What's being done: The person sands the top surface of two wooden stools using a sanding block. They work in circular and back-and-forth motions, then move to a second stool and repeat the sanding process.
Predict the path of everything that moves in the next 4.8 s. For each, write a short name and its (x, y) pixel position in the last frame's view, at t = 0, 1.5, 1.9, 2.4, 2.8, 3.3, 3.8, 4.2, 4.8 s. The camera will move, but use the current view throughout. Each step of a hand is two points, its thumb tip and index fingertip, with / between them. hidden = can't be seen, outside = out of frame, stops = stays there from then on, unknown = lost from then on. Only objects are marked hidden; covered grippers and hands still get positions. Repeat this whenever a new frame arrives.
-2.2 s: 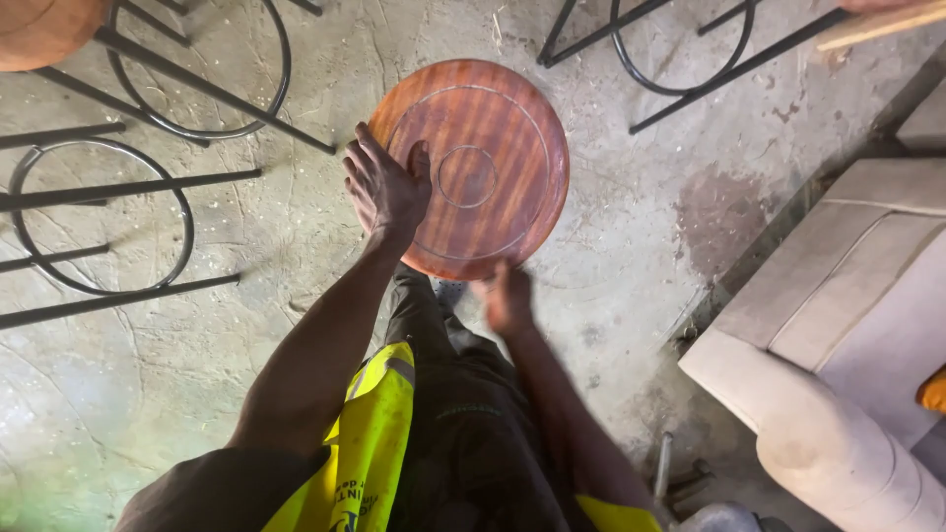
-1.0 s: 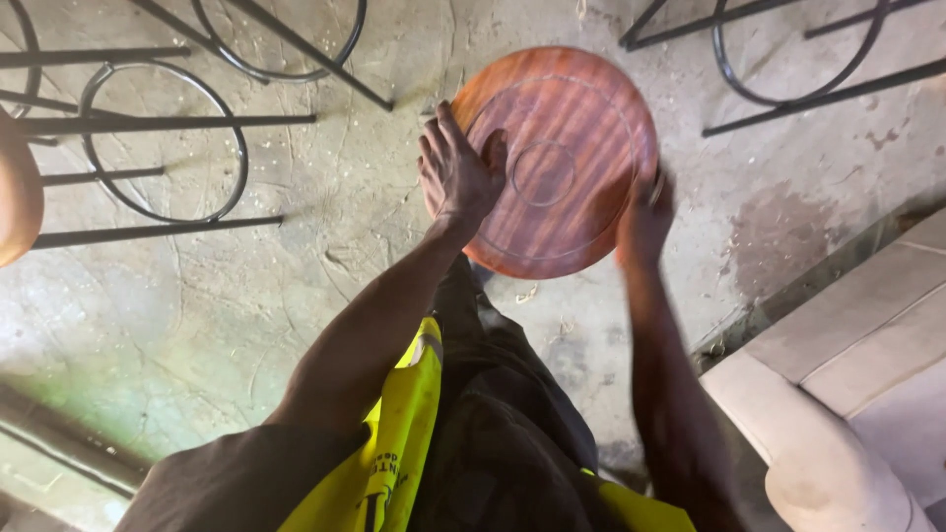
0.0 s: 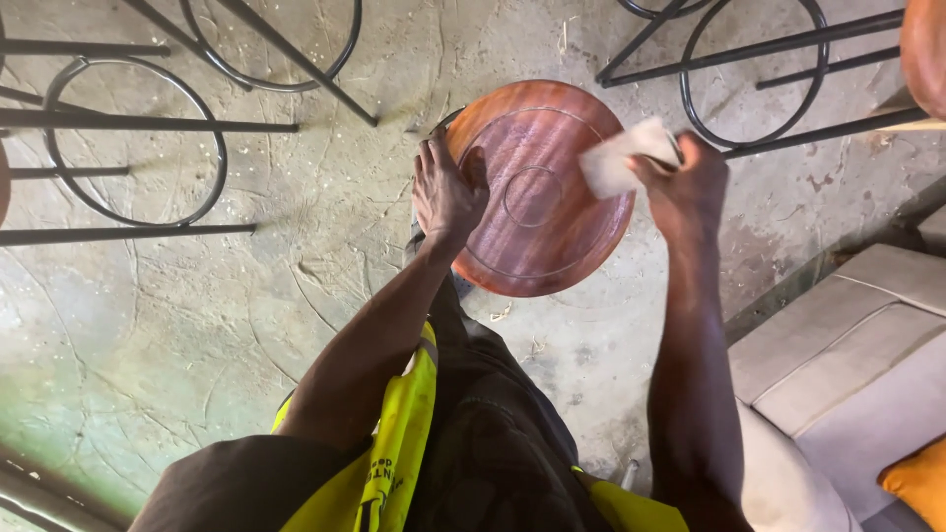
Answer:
bar stool with round reddish striped wooden seat: (532, 192) (526, 190) (525, 180) (518, 174) (520, 180) (524, 183) (531, 190) (526, 193) (525, 204)
folded grey sandpaper: (627, 158) (545, 143) (532, 152) (532, 145) (517, 150) (466, 195) (465, 253) (517, 259) (589, 267)
left hand: (480, 153)/(442, 128) (446, 148)/(445, 128) (449, 146)/(449, 120) (453, 141)/(451, 116) (454, 146)/(450, 122) (451, 141)/(453, 125) (466, 152)/(463, 135) (446, 142)/(442, 120) (449, 182)/(448, 136)
right hand: (625, 173)/(656, 161) (542, 111)/(576, 110) (532, 131)/(544, 118) (534, 104)/(544, 116) (506, 115)/(532, 107) (450, 155)/(463, 162) (454, 254)/(471, 260) (490, 274)/(506, 277) (566, 246)/(594, 224)

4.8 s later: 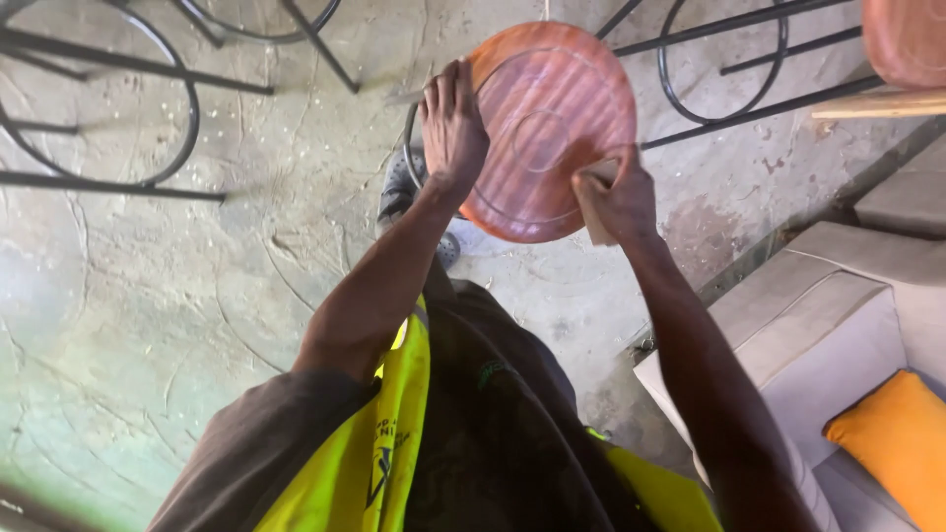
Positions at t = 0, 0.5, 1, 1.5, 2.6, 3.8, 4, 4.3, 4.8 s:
folded grey sandpaper: (599, 199) (643, 139) (642, 125) (621, 66) hidden (588, 237) (606, 214) (582, 250) (639, 173)
left hand: (461, 113)/(464, 61) (564, 153)/(575, 123) (570, 150)/(581, 119) (577, 139)/(590, 114) (559, 141)/(587, 111) (569, 142)/(588, 117) (568, 142)/(589, 118) (569, 143)/(586, 121) (539, 173)/(553, 150)
right hand: (578, 177)/(604, 157) (642, 146)/(651, 128) (630, 125)/(649, 122) (611, 66)/(620, 59) (578, 38)/(559, 36) (598, 207)/(599, 218) (620, 184)/(619, 193) (592, 215)/(574, 225) (599, 202)/(585, 205)

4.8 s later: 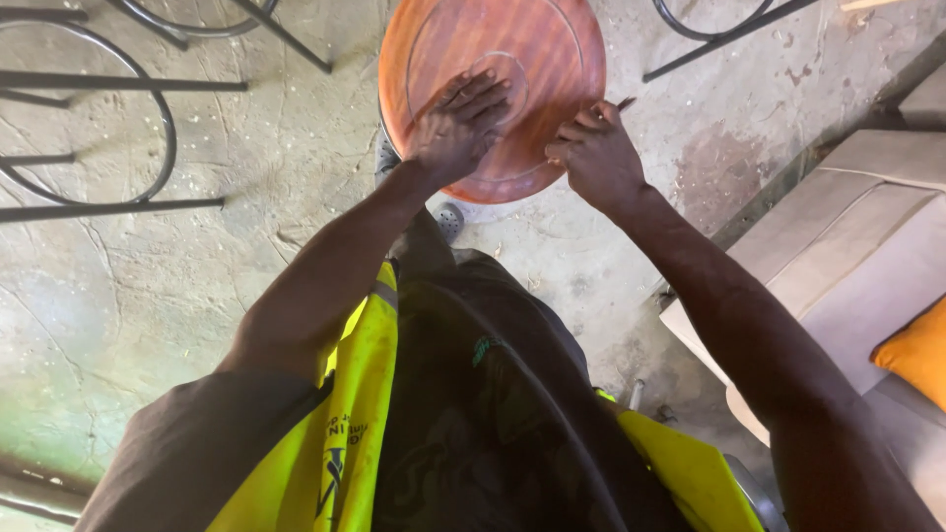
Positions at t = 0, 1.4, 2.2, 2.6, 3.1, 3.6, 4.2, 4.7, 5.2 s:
bar stool with round reddish striped wooden seat: (492, 81) (501, 89) (506, 90) (496, 95) (499, 94) (512, 96) (517, 99) stops
folded grey sandpaper: (609, 112) hidden hidden hidden (459, 160) (621, 141) (508, 179) (523, 175) (521, 147)
left hand: (500, 130)/(512, 101) (494, 126)/(516, 110) (477, 128)/(523, 104) (507, 114)/(515, 96) (513, 107)/(506, 79) (504, 154)/(529, 134) (492, 125)/(501, 91) (494, 140)/(507, 97) (494, 132)/(509, 90)
right hand: (570, 152)/(555, 158) (530, 180)/(510, 182) (498, 186)/(496, 198) (474, 177)/(478, 186) (462, 164)/(458, 168) (631, 132)/(636, 115) (503, 228)/(501, 177) (491, 218)/(506, 173) (502, 203)/(507, 155)

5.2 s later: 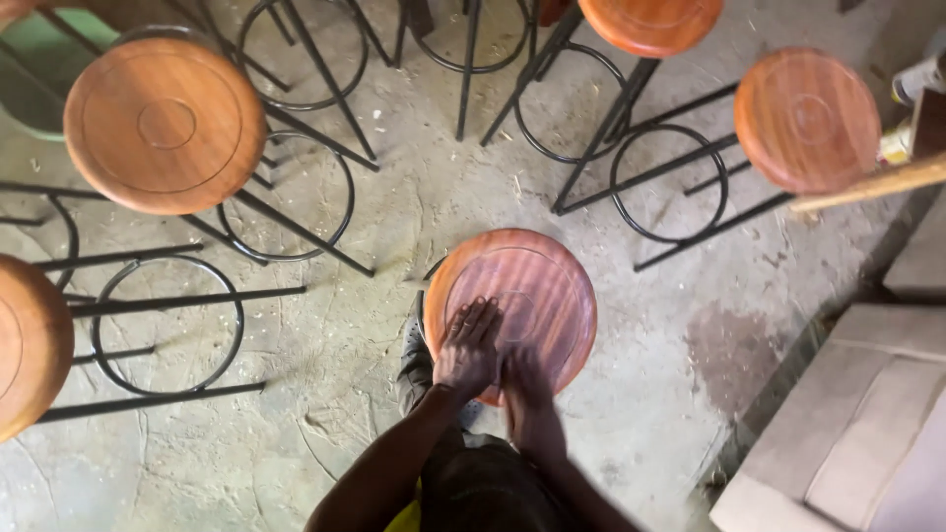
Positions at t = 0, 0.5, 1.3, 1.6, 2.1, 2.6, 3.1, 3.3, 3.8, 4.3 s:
folded grey sandpaper: (516, 352) (523, 311) (568, 246) (551, 334) (581, 292) (585, 269) (590, 285) (591, 290) (590, 285) (509, 224)
right hand: (503, 398)/(504, 358) (511, 360)/(512, 328) (549, 261)/(563, 239) (527, 367)/(540, 336) (564, 319)/(571, 289) (575, 268)/(580, 250) (582, 362)/(578, 347) (592, 304)/(592, 293) (589, 284)/(589, 276) (513, 252)/(494, 220)

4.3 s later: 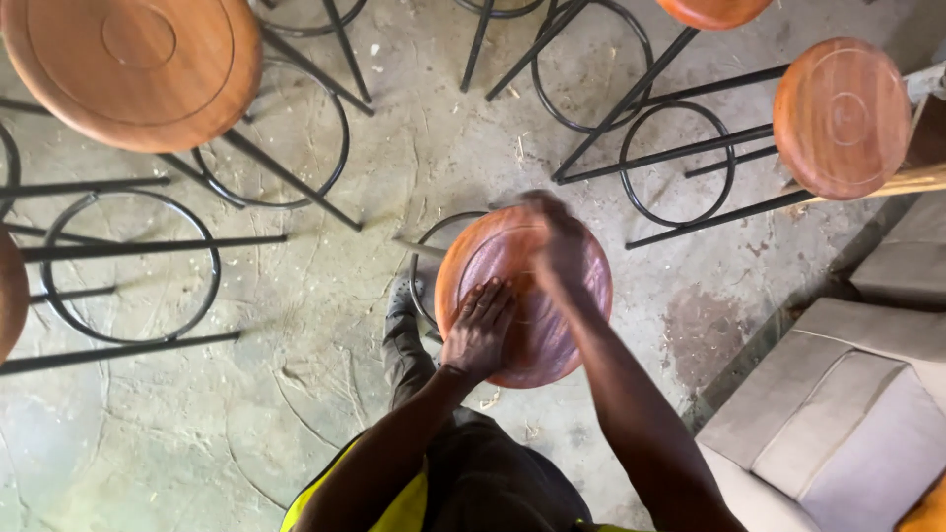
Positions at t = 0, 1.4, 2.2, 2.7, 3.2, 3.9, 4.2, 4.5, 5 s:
folded grey sandpaper: (535, 204) (503, 221) (439, 246) (574, 370) (546, 317) (505, 240) (489, 209) (599, 323) (550, 429)
left hand: (504, 324)/(514, 300) (504, 325)/(507, 308) (497, 327)/(506, 302) (500, 324)/(513, 294) (501, 327)/(513, 294) (489, 333)/(496, 312) (496, 324)/(507, 302) (500, 330)/(511, 306) (551, 389)/(571, 386)
right hand: (535, 234)/(520, 198) (512, 273)/(494, 227) (451, 254)/(438, 253) (587, 350)/(571, 354) (601, 332)/(597, 312) (416, 295)/(418, 301) (503, 227)/(488, 220) (606, 309)/(593, 318) (569, 441)/(550, 394)

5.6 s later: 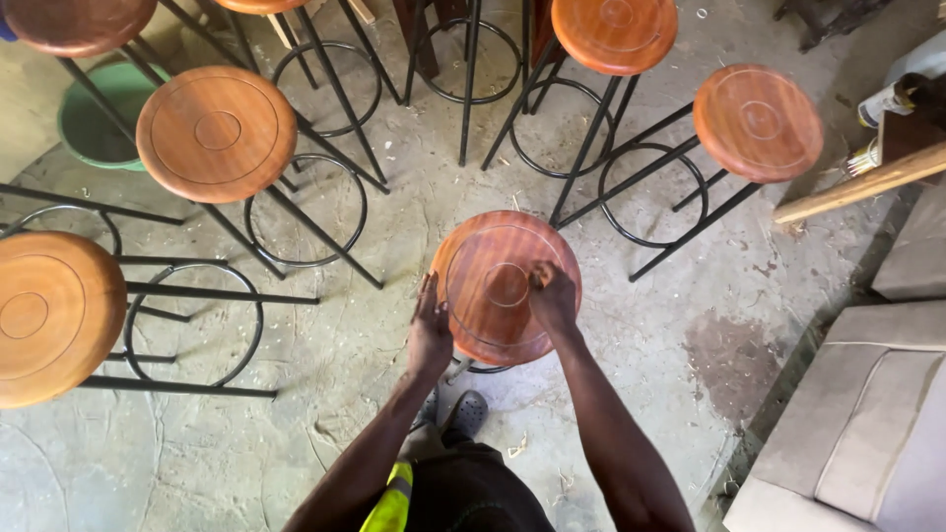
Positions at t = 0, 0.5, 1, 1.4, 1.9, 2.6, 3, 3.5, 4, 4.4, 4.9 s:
folded grey sandpaper: (542, 276) (451, 247) (475, 247) (463, 315) (465, 309) (529, 241) (523, 245) (513, 264) (530, 244) (533, 231) (541, 220)
left hand: (443, 306)/(435, 272) (476, 290)/(463, 246) (493, 268)/(493, 248) (468, 356)/(477, 315) (464, 353)/(479, 310) (543, 278)/(544, 249) (528, 279)/(540, 249) (525, 298)/(530, 268) (560, 285)/(546, 251) (541, 266)/(548, 239) (551, 235)/(554, 219)
right hand: (527, 272)/(530, 266) (500, 291)/(510, 259) (500, 300)/(514, 263) (500, 300)/(518, 257) (520, 306)/(534, 273) (543, 307)/(563, 279) (544, 309)/(565, 280) (539, 307)/(563, 278) (542, 305)/(563, 278) stops

